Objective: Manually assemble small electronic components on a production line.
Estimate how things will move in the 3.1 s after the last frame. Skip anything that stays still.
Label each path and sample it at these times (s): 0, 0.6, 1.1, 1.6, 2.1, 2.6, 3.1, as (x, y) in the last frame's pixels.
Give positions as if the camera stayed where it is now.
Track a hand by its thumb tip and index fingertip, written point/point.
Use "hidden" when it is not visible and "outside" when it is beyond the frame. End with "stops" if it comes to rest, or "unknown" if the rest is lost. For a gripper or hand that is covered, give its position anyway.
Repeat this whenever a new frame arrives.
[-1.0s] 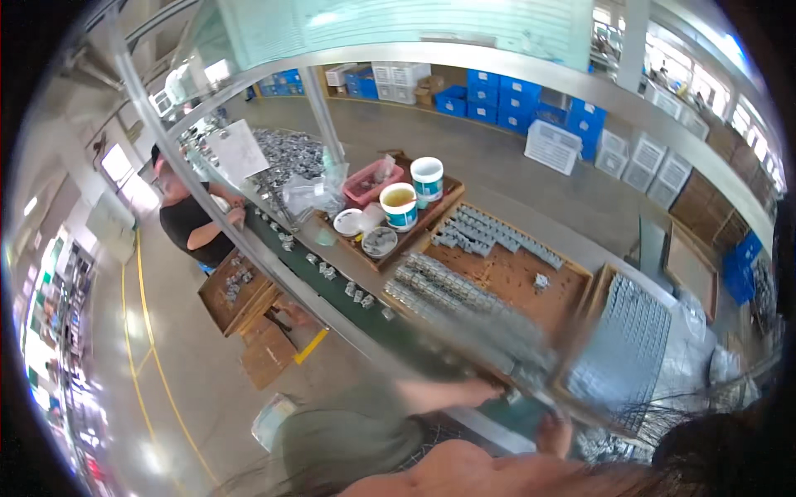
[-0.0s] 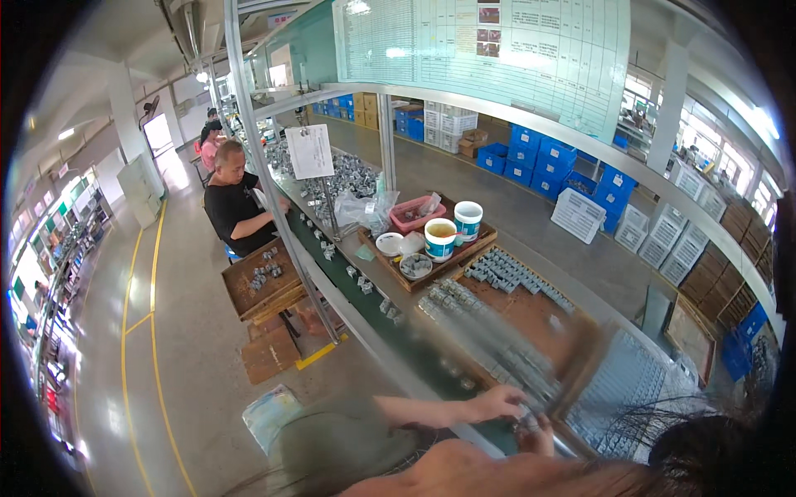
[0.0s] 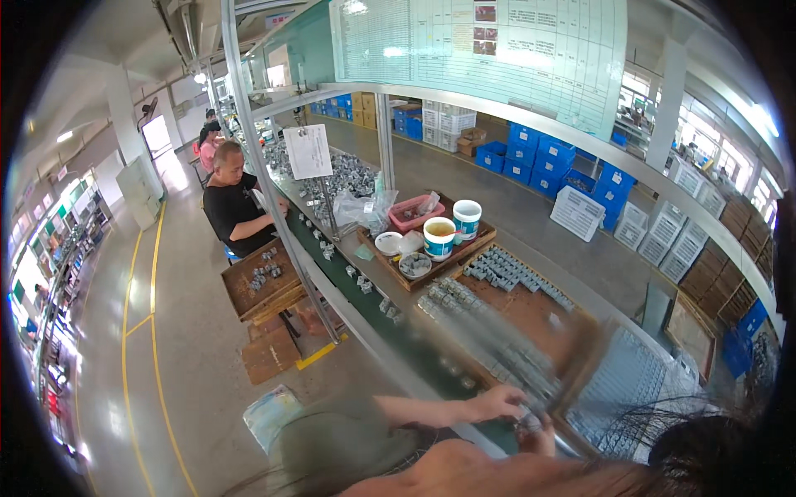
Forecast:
small metal component: (529, 419) (518, 420) (500, 369) (494, 350) (555, 364) hidden hidden
small stack of grey metal components: (565, 302) (565, 302) (565, 302) (571, 316) (589, 404) (566, 469) (553, 469)
left hand: (520, 413)/(527, 403) (512, 435)/(525, 403) (499, 380)/(509, 362) (496, 361)/(503, 351) (551, 366)/(559, 358) (520, 439)/(539, 435) (515, 453)/(520, 451)
right hand: (532, 419)/(535, 410) (519, 423)/(509, 417) (513, 363)/(501, 372) (565, 319)/(573, 315) (589, 404)/(593, 403) (564, 467)/(566, 463) (555, 465)/(554, 461)

